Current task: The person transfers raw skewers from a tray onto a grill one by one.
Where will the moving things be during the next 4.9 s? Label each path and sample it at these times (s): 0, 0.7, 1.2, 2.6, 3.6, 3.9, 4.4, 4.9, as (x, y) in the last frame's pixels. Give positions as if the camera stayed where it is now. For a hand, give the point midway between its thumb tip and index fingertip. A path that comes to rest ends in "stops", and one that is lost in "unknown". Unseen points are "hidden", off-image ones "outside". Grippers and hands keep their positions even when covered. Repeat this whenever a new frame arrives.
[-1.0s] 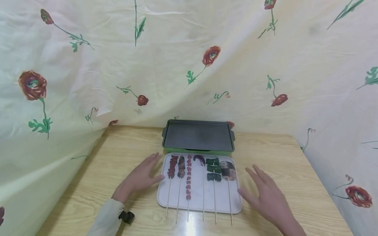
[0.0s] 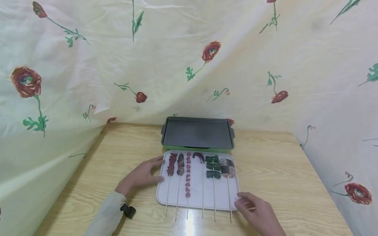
pink and black meat roll skewer: (227, 169) (227, 169) (227, 169) (229, 172) (230, 142) (229, 133) (226, 127) (224, 127)
right hand: (241, 199) (238, 208) (236, 212) (241, 216) (242, 186) (240, 172) (234, 161) (231, 158)

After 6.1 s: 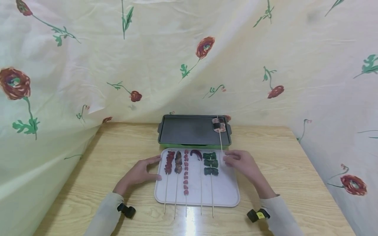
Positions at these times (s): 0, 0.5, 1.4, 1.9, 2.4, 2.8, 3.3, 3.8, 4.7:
green pepper skewer: (211, 165) (211, 165) (211, 165) (211, 165) (211, 165) (211, 166) (211, 164) (212, 164) (209, 150)
right hand: (231, 155) (239, 164) (225, 203) (222, 208) (220, 207) (219, 205) (218, 204) (221, 207) (220, 196)

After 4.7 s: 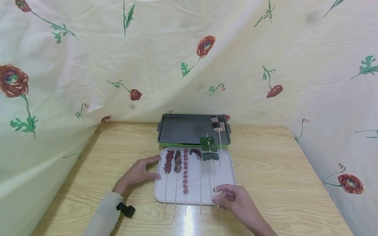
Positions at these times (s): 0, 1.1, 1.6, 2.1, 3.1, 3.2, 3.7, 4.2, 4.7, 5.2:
green pepper skewer: (209, 149) (210, 122) (207, 122) (206, 125) stops
right hand: (220, 195) (217, 153) (215, 151) (214, 151) (217, 160) (218, 160) (213, 179) (208, 195) (207, 203) (205, 204)

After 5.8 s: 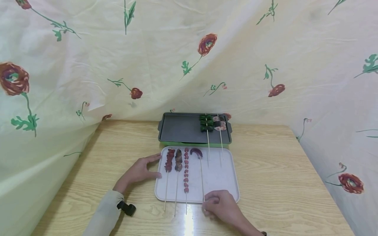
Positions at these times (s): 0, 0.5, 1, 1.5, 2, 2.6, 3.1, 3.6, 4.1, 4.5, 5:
curved purple tentacle skewer: (199, 153) (199, 150) (202, 137) (204, 117) (199, 114) (197, 116) stops
right hand: (209, 203) (210, 204) (214, 193) (213, 168) (209, 156) (207, 152) (205, 151) (206, 150) (208, 156) (204, 166) (196, 192)

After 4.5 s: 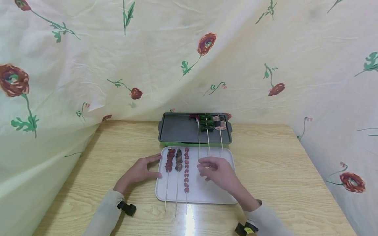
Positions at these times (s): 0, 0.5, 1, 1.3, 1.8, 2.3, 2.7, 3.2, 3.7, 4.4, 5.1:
small red sausages skewer: (187, 171) (187, 171) (187, 171) (187, 171) (187, 171) (187, 171) (187, 171) (189, 171) (188, 165) (189, 137) (187, 127)
right hand: (204, 166) (196, 192) (197, 207) (195, 209) (192, 211) (191, 210) (194, 209) (198, 213) (198, 211) (196, 177) (194, 158)

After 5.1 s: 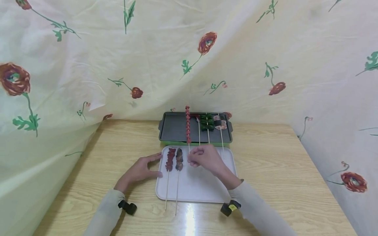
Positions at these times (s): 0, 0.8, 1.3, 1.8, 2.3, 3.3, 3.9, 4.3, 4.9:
right hand: (195, 157) (192, 153) (192, 153) (196, 154) (195, 173) (184, 200) (182, 201) (183, 203) (189, 204)

